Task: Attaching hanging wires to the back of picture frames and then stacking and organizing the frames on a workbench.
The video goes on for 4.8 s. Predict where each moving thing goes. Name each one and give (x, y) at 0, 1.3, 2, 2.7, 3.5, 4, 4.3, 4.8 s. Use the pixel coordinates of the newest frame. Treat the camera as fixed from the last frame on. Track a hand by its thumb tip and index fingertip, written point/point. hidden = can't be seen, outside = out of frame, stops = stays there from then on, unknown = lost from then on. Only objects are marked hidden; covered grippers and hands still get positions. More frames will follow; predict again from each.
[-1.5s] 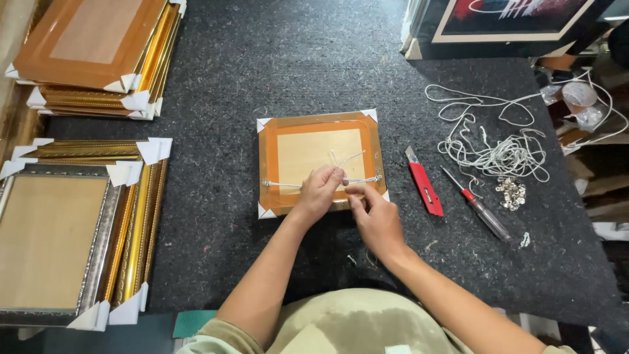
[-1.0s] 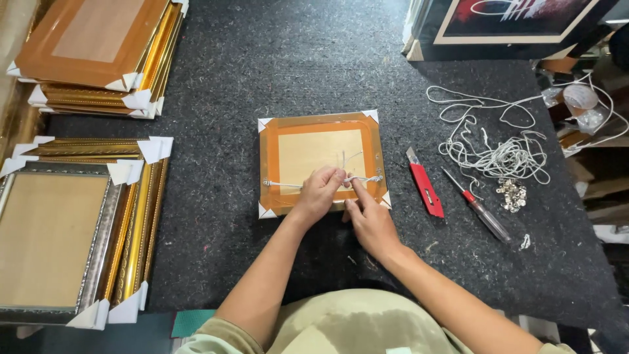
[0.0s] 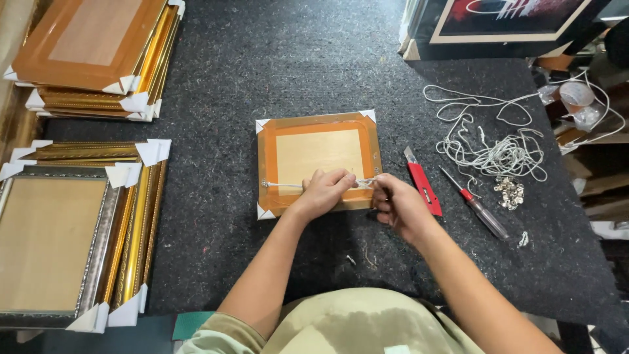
white hanging cord: (332, 184) (327, 185) (332, 183) (331, 185) (331, 189) (333, 188) (333, 191) (320, 189)
left hand: (355, 172)/(356, 186) (343, 187)/(336, 179) (348, 184)/(339, 175) (352, 183)/(345, 175) (364, 189)/(360, 191) (368, 194)/(365, 176) (358, 194)/(362, 187) (337, 187)/(333, 182)
right hand: (375, 178)/(372, 186) (348, 190)/(344, 186) (358, 201)/(349, 163) (355, 190)/(367, 165) (385, 195)/(376, 203) (387, 196)/(376, 199) (359, 196)/(357, 207) (407, 189)/(410, 180)

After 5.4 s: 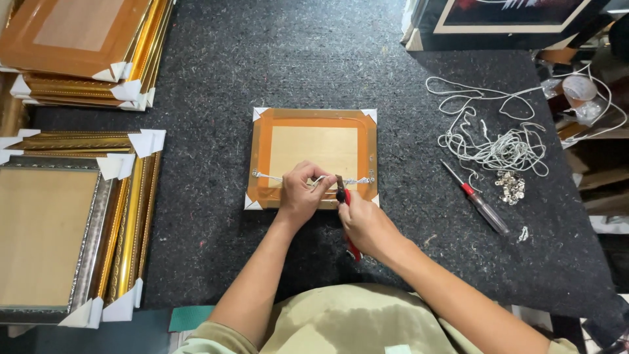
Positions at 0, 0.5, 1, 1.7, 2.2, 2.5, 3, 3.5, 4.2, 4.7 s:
small picture frame with pale yellow backing: (313, 157) (313, 157) (313, 157) (313, 157) (302, 119) (307, 121) stops
white hanging cord: (316, 181) (316, 181) (313, 188) (304, 150) stops
red utility knife: (347, 214) (345, 217) (334, 219) (431, 197) stops
short white cord offcut: hidden hidden (295, 167) (314, 237) stops
left hand: (335, 177)/(330, 178) (334, 174)/(326, 179) (312, 164)/(310, 171) (282, 223)/(266, 192) (259, 170)/(236, 131) (259, 166)/(236, 129) (254, 168)/(232, 130) (255, 175)/(234, 139) (257, 179)/(237, 144) (256, 180)/(238, 145)
right hand: (341, 207)/(349, 212) (337, 209)/(343, 219) (325, 212)/(328, 221) (395, 207)/(401, 175) (350, 170)/(361, 134) (346, 167)/(359, 132) (344, 170)/(356, 136) (346, 175)/(358, 141) (347, 178)/(359, 146) (349, 179)/(361, 148)

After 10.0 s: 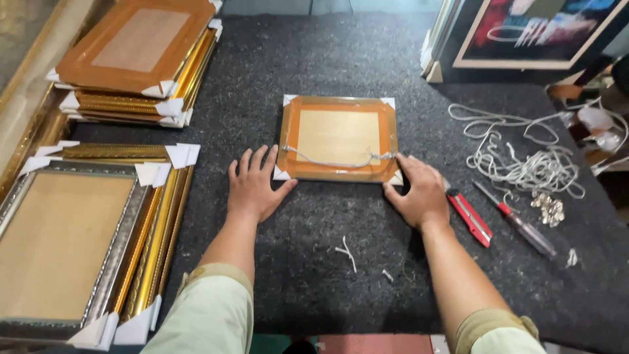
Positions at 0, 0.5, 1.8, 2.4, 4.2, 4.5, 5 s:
small picture frame with pale yellow backing: (338, 138) (338, 138) (335, 164) (45, 138) (33, 246) stops
left hand: (295, 183)/(275, 148) (293, 179)/(272, 149) (291, 205)/(276, 199) (33, 297)/(11, 287) (331, 191)/(310, 164) (323, 190)/(307, 164) (324, 189)/(311, 164)
right hand: (386, 187)/(398, 154) (384, 186)/(396, 152) (424, 175)/(418, 154) (407, 173)/(397, 168) (406, 183)/(398, 167) (399, 187)/(394, 166) (400, 187)/(394, 167)

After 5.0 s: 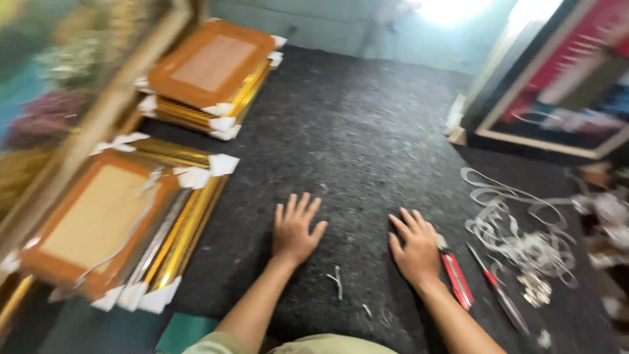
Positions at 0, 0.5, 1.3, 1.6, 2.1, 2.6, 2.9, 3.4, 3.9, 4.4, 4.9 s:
larger picture frame with pinkish backing: (214, 63) (214, 63) (206, 53) (206, 55) (206, 40) (284, 155) (312, 214) (347, 226) stops
stack of gold picture frames: (206, 111) (206, 111) (206, 111) (206, 111) (206, 111) (206, 111) (206, 111) (206, 111) (206, 111) (206, 111) (190, 56)
left hand: (325, 223)/(319, 199) (324, 222)/(318, 199) (212, 111)/(213, 114) (203, 92)/(212, 109) (188, 70)/(191, 86) (201, 189)/(211, 200) (228, 212)/(235, 208) (273, 244)/(264, 246) (277, 238)/(268, 221) (237, 130)/(223, 103) (228, 134)/(220, 89)

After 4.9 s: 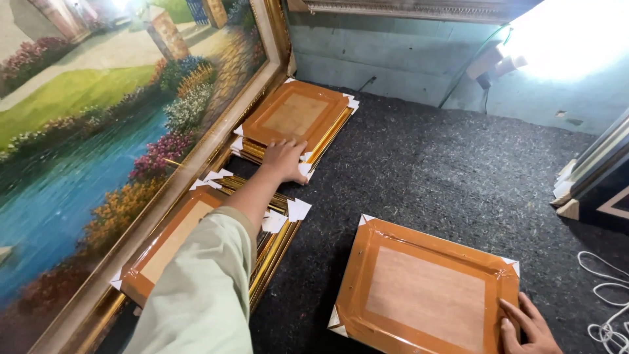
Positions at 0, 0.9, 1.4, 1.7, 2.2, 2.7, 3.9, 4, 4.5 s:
larger picture frame with pinkish backing: (427, 298) (427, 296) (427, 296) (427, 296) (427, 296) (428, 301) (412, 268) (410, 259) (426, 300)
left hand: (309, 185)/(307, 141) (303, 176)/(307, 135) (316, 193)/(307, 145) (311, 187)/(311, 145) (362, 224)/(354, 193) (377, 282)/(345, 239) (373, 290)/(365, 283) (362, 271)/(351, 266) (399, 253)/(398, 254)
right hand: (506, 321)/(505, 302) (506, 320)/(504, 301) (509, 320)/(506, 303) (509, 321)/(507, 302) (508, 319)/(503, 299) (486, 330)/(519, 303) (480, 348)/outside outside/(464, 342) (520, 348)/(501, 336)

